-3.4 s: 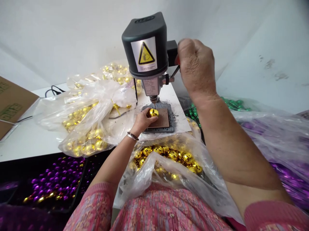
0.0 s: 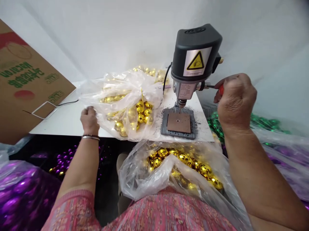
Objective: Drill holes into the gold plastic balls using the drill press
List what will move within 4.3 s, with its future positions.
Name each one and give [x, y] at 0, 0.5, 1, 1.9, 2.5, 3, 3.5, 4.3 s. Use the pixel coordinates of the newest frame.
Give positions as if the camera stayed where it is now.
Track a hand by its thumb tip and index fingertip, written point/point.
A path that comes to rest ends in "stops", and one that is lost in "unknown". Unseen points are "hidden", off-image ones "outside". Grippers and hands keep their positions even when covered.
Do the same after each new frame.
knotted plastic bag of gold balls: [123, 105] [123, 102] [125, 104] [126, 99] stops
gold plastic ball: hidden hidden hidden hidden [146, 122] [149, 117] [171, 117] [178, 117]
left hand: [90, 107]/[91, 109] [104, 105]/[113, 105] [104, 111]/[106, 113] [128, 113]/[130, 112] [145, 119]/[146, 120] [148, 117]/[148, 110] [177, 118]/[172, 116] [180, 123]/[178, 111]
right hand: [231, 79]/[218, 88] [231, 80]/[219, 89] [230, 81]/[217, 89] [229, 83]/[217, 92] [226, 84]/[214, 93] [226, 84]/[214, 93] [238, 48]/[226, 70] [237, 37]/[228, 60]

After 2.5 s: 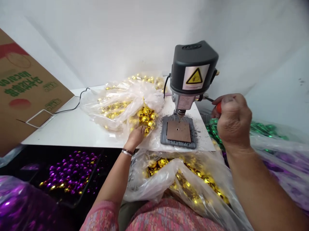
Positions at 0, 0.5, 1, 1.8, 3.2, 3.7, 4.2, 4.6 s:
gold plastic ball: [145, 130] [148, 125] [171, 125] [178, 125] [179, 125] [180, 140] hidden hidden
gold plastic ball: hidden hidden hidden hidden hidden hidden [147, 123] [155, 122]
left hand: [144, 127]/[145, 128] [147, 126]/[148, 118] [176, 127]/[172, 124] [180, 131]/[177, 118] [182, 132]/[179, 121] [184, 149]/[181, 137] [152, 121]/[151, 123] [159, 125]/[153, 118]
right hand: [226, 96]/[214, 104] [225, 96]/[213, 103] [235, 63]/[225, 83] [233, 53]/[226, 74] [212, 115]/[205, 117] unknown

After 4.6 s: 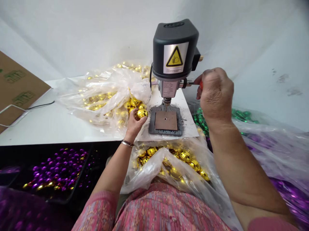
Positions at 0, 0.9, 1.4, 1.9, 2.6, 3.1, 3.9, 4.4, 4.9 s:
gold plastic ball: [142, 114] [166, 115] [166, 115] [166, 115] [169, 132] hidden hidden hidden hidden
left hand: [147, 116]/[141, 109] [168, 121]/[165, 110] [169, 121]/[165, 111] [169, 121]/[165, 110] [173, 141]/[168, 126] [150, 131]/[151, 124] [151, 132]/[150, 125] [150, 133]/[149, 126] [151, 135]/[150, 127]
right hand: [209, 70]/[199, 84] [210, 48]/[202, 69] [198, 90]/[195, 96] [195, 99]/[190, 99] [210, 66]/[201, 80] [211, 64]/[202, 79] [227, 52]/[201, 67] [185, 115]/[180, 112] [180, 113]/[179, 114]

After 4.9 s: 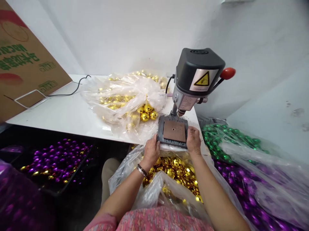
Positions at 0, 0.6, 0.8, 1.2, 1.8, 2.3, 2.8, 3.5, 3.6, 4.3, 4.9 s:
small bench drill press: [189, 96] [188, 96] [186, 95] [183, 93] [180, 91] [186, 95] [187, 95] [191, 94] stops
gold plastic ball: hidden [146, 115] [152, 118] [166, 125] [175, 125] [175, 125] [175, 125] [176, 125] [175, 125] [175, 126] [174, 128]
left hand: [157, 142]/[157, 135] [144, 119]/[147, 113] [154, 124]/[150, 116] [170, 125]/[168, 122] [177, 129]/[174, 121] [178, 130]/[175, 121] [178, 130]/[174, 120] [178, 131]/[176, 122] [178, 131]/[177, 122] [178, 131]/[176, 122] [176, 134]/[174, 124]
right hand: [191, 127]/[189, 127] [191, 128]/[188, 127] [193, 128]/[188, 128] [198, 130]/[189, 129] [199, 130]/[191, 129] [229, 112]/[212, 112] [232, 50]/[223, 73] [217, 108]/[212, 106] [217, 110]/[212, 107] [216, 115]/[210, 107] [234, 82]/[221, 82]

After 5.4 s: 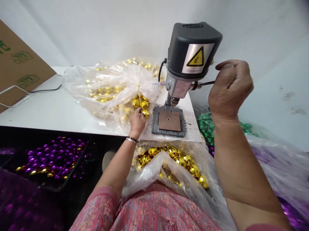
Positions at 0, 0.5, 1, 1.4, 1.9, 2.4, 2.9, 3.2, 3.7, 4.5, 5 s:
gold plastic ball: [144, 114] [147, 114] [167, 112] [171, 115] [172, 115] [171, 115] [170, 115] [170, 115] hidden hidden hidden
gold plastic ball: [144, 105] [144, 105] [144, 105] [144, 105] [144, 105] [144, 105] [144, 105] [144, 105] [144, 105] [154, 110] [163, 114]
left hand: [144, 113]/[145, 110] [150, 115]/[147, 111] [169, 115]/[166, 111] [171, 121]/[170, 110] [172, 121]/[170, 110] [172, 121]/[169, 110] [172, 121]/[168, 110] [173, 121]/[169, 112] [159, 121]/[160, 117] [156, 113]/[155, 106] [164, 112]/[164, 112]
right hand: [231, 65]/[215, 64] [231, 66]/[214, 65] [225, 62]/[213, 68] [226, 62]/[212, 68] [218, 86]/[207, 82] [212, 96]/[205, 88] [206, 104]/[200, 96] [224, 78]/[210, 76] [229, 66]/[213, 66] [227, 71]/[211, 71] [226, 71]/[210, 74]

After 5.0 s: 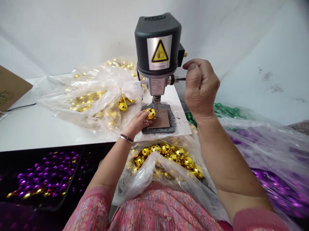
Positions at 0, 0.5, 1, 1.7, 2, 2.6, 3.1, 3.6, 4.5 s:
small bench drill press: [158, 75] [158, 75] [158, 75] [159, 76] [159, 76] [159, 77] [158, 78] [158, 78] [158, 81]
open plastic bag of gold balls: [167, 167] [167, 167] [167, 167] [167, 167] [167, 167] [163, 173] [157, 178] stops
gold plastic ball: [150, 114] [155, 113] [158, 113] [158, 113] [158, 113] hidden hidden hidden hidden
left hand: [150, 111]/[151, 111] [156, 114]/[154, 109] [160, 117]/[156, 108] [160, 118]/[157, 109] [161, 118]/[158, 110] [173, 161]/[172, 147] [148, 149]/[149, 143] [102, 119]/[99, 111] [135, 114]/[132, 113]
right hand: [193, 64]/[181, 68] [193, 62]/[181, 68] [189, 74]/[179, 74] [186, 94]/[179, 84] [187, 91]/[178, 86] [197, 59]/[182, 59] [197, 66]/[182, 65] [193, 69]/[181, 68] [191, 73]/[180, 72]

